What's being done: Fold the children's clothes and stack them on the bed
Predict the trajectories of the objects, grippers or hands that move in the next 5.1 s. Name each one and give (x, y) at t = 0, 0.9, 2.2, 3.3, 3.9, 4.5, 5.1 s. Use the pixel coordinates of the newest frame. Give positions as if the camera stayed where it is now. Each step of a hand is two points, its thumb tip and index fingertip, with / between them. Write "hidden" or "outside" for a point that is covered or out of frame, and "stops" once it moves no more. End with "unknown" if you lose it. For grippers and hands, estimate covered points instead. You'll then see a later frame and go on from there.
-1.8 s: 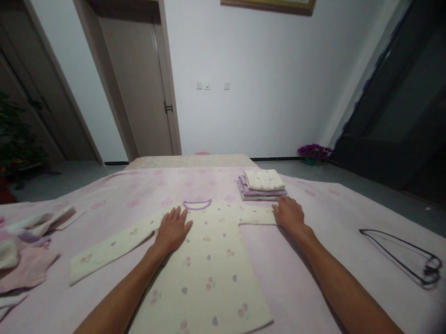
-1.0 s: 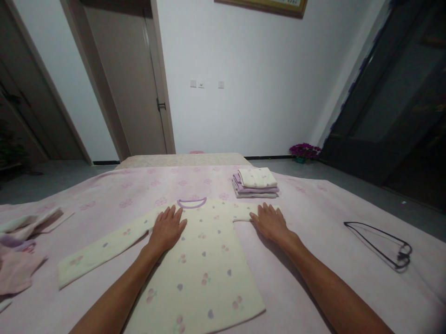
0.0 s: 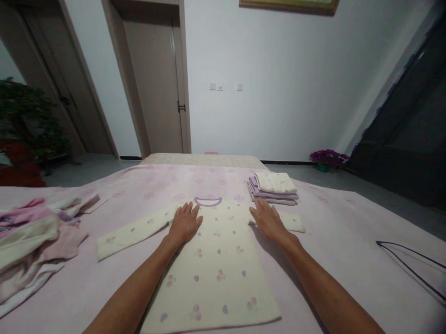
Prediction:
left hand: (200, 218)/(198, 207) (130, 225)/(128, 225) (147, 223)/(144, 228) (159, 216)/(160, 210) (199, 213)/(195, 201) (198, 213)/(194, 202) (191, 261)/(189, 239)
right hand: (253, 213)/(253, 202) (223, 220)/(226, 208) (224, 220)/(227, 208) (224, 220)/(227, 208) (226, 217)/(229, 207) (227, 207)/(235, 197) (223, 247)/(229, 228)

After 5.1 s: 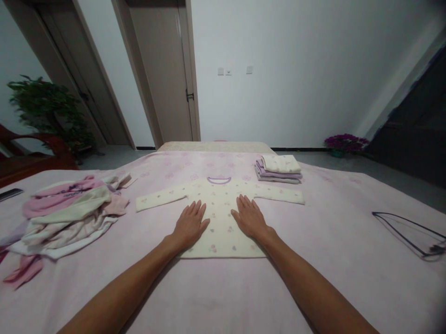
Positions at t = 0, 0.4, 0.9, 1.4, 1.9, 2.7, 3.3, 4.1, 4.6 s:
left hand: (208, 220)/(205, 206) (201, 224)/(198, 209) (198, 226)/(196, 212) (208, 236)/(214, 224) (212, 247)/(210, 224) (210, 205)/(208, 197) (202, 210)/(199, 199) (143, 201)/(142, 196) (144, 199)/(138, 195)
right hand: (233, 211)/(238, 199) (236, 211)/(239, 200) (237, 211)/(239, 200) (237, 212)/(240, 201) (223, 229)/(228, 212) (217, 205)/(220, 195) unknown

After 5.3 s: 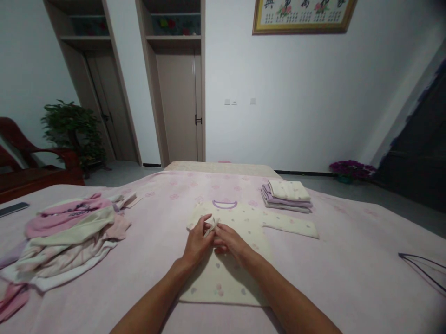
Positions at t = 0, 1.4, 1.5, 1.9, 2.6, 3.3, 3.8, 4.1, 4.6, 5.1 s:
cream patterned child's shirt with purple collar: (226, 244) (235, 247) (237, 248) (237, 249) (235, 243) stops
left hand: (213, 230)/(211, 215) (206, 258)/(206, 256) (215, 261)/(213, 262) (209, 237)/(211, 242) (216, 206)/(214, 205) (211, 207)/(209, 207) (210, 206)/(208, 207) (210, 206)/(208, 207) (208, 202)/(207, 204) (219, 215)/(213, 206)

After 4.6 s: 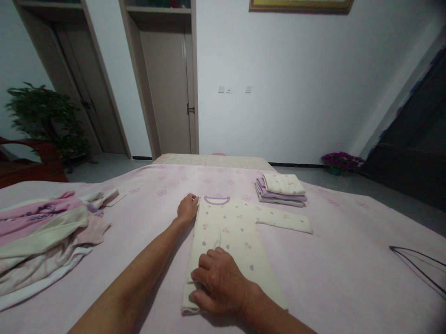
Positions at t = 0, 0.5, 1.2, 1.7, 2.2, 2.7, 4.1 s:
left hand: (198, 199)/(197, 200) (210, 212)/(203, 202) (201, 242)/(202, 227) (203, 250)/(205, 233) (210, 288)/(217, 256) (209, 288)/(220, 261) (239, 218)/(236, 213)
right hand: (193, 300)/(203, 286) (199, 298)/(199, 288) (196, 305)/(196, 279) (220, 255)/(213, 255) (226, 255)/(217, 248) (235, 245)/(227, 242) (248, 209)/(247, 198)

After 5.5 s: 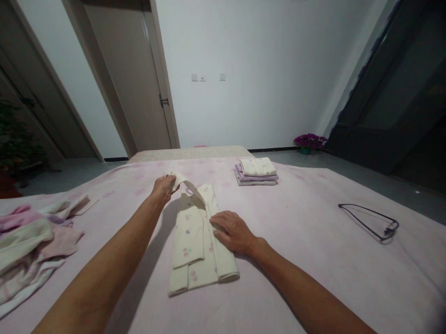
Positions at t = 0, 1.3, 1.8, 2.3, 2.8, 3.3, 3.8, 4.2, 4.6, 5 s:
left hand: (179, 177)/(175, 175) (198, 187)/(200, 183) (196, 222)/(206, 213) (210, 240)/(217, 239) (216, 246)/(221, 247) (214, 250)/(223, 250) (212, 238)/(215, 242) (194, 236)/(198, 237) (202, 234)/(202, 239) (211, 224)/(208, 208)
right hand: (217, 232)/(211, 225) (218, 240)/(214, 241) (225, 207)/(218, 202) unknown

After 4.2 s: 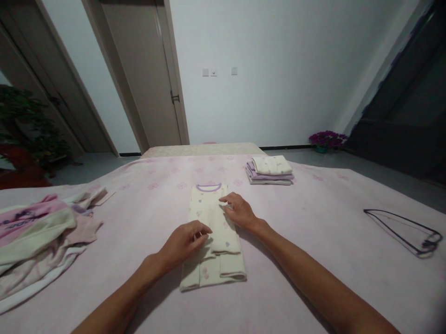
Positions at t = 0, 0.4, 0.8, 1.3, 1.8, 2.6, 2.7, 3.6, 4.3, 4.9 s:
left hand: (206, 235)/(210, 236) (214, 233)/(214, 237) (222, 222)/(219, 206) (222, 222)/(218, 208) (220, 225)/(217, 209) (213, 249)/(216, 243) (207, 238)/(211, 240) (192, 250)/(194, 252) (228, 278)/(230, 277) (242, 278)/(240, 278)
right hand: (228, 208)/(220, 202) (223, 214)/(215, 212) (220, 201)/(220, 191) (219, 196)/(220, 187) (217, 206)/(218, 194) (223, 229)/(216, 217) (222, 233)/(214, 220) (220, 251)/(214, 248) (223, 249)/(212, 246) (219, 244)/(210, 240)

